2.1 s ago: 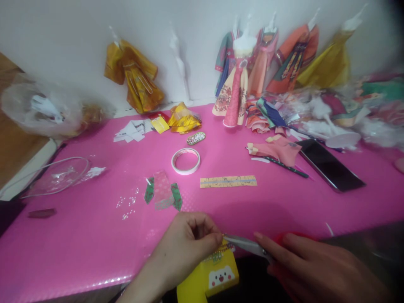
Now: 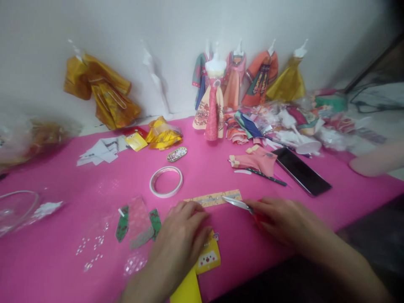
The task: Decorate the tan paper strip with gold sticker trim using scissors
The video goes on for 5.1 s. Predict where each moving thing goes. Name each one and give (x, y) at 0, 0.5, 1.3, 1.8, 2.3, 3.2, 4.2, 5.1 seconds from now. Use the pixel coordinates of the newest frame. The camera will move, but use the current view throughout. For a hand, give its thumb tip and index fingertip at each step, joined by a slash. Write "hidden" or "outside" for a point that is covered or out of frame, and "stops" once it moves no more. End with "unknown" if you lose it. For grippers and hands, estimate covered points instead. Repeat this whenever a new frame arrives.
red-handled scissors: (254, 212) (253, 209) (247, 216) stops
yellow sheet of gold sticker trim: (199, 262) (212, 244) stops
left hand: (208, 226)/(212, 223) (221, 244)/(225, 219) (226, 258)/(224, 230) (226, 260)/(222, 230) (226, 259)/(223, 230) stops
right hand: (260, 216)/(244, 207) (260, 214)/(243, 205) (255, 221)/(238, 215) stops

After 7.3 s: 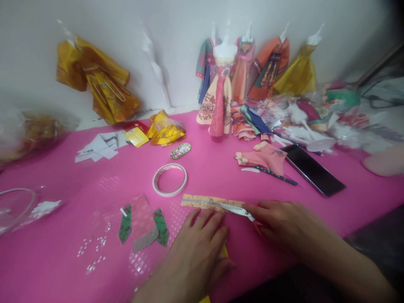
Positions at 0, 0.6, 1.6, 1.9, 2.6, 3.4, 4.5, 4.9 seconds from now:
red-handled scissors: (253, 218) (253, 218) (262, 226) (266, 239) (264, 249) (258, 244) stops
tan patterned paper strip: (213, 203) (213, 202) (208, 214) (214, 229) (210, 236) (208, 240) (209, 230) (208, 229)
left hand: (235, 259)/(230, 233) (234, 259)/(230, 233) (206, 213)/(211, 197) (211, 221)/(206, 232) (215, 241)/(209, 245) (211, 244)/(207, 242) (221, 237)/(211, 240) (216, 237)/(210, 238)
right hand: (260, 221)/(242, 210) (260, 220)/(244, 214) (273, 229)/(252, 225) (278, 243)/(251, 230) (279, 246)/(249, 234) (268, 247)/(241, 237) (274, 250)/(248, 235) (272, 254)/(246, 235)

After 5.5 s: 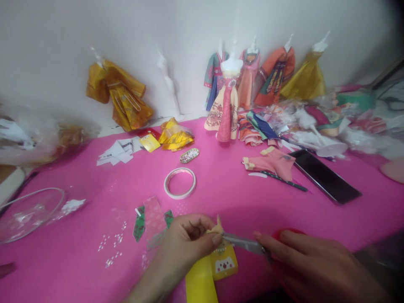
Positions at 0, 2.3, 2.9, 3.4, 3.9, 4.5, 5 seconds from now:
red-handled scissors: (268, 250) (279, 262) (277, 264) (276, 263) (283, 254) (250, 220) (270, 200)
tan patterned paper strip: (217, 231) (221, 252) (220, 253) (220, 254) (220, 246) (226, 246) (233, 229)
left hand: (227, 235)/(219, 238) (232, 255)/(219, 257) (231, 257)/(221, 259) (233, 257)/(223, 257) (231, 247)/(219, 253) (224, 254)/(211, 256) (220, 229)/(218, 231)
right hand: (282, 259)/(255, 241) (290, 264)/(265, 246) (288, 269)/(262, 249) (290, 266)/(263, 249) (289, 262)/(264, 238) (239, 257)/(230, 212) (254, 214)/(247, 191)

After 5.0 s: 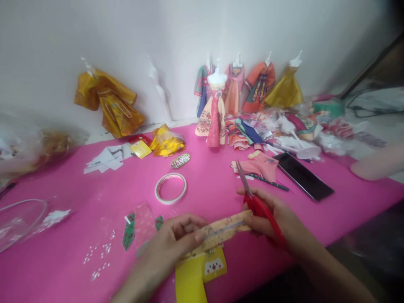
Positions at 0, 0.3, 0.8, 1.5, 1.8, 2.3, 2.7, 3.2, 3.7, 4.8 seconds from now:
red-handled scissors: (253, 200) (251, 198) (235, 184) (268, 205) (264, 206) (262, 206) (263, 208) (267, 208) stops
yellow sheet of gold sticker trim: (200, 268) (200, 268) (200, 268) (202, 274) (203, 274) (213, 273) (216, 273) (227, 277) (224, 279) (224, 268)
tan patterned paper strip: (221, 231) (215, 218) (211, 207) stops
left hand: (208, 231)/(207, 234) (200, 219)/(200, 214) (195, 213)/(196, 206) (207, 254)/(201, 244) (207, 253)/(198, 249) (230, 266)/(216, 250) (232, 269)/(216, 249) (244, 287)/(224, 265) (233, 263)/(225, 267) (236, 256)/(223, 262)
right hand: (239, 215)/(234, 194) (242, 206)/(236, 188) (236, 192)/(231, 179) (270, 213)/(267, 201) (266, 212)/(262, 201) (264, 213)/(261, 207) (265, 214)/(259, 212) (233, 262)/(239, 261) (228, 268)/(234, 268) (233, 250)/(242, 250)

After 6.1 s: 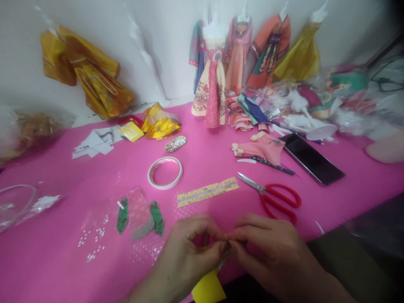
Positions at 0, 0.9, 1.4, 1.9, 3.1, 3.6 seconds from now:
yellow sheet of gold sticker trim: (211, 274) (213, 272) (212, 274) (212, 273) (211, 260) (209, 265)
left hand: (228, 243)/(222, 253) (231, 243)/(221, 250) (234, 247)/(222, 252) (230, 247)/(220, 250) (225, 234)/(215, 240) (226, 236)/(215, 240)
right hand: (235, 237)/(226, 244) (236, 237)/(230, 248) (237, 239)/(235, 253) (238, 239)/(236, 255) (235, 234)/(232, 249) (234, 237)/(223, 244)

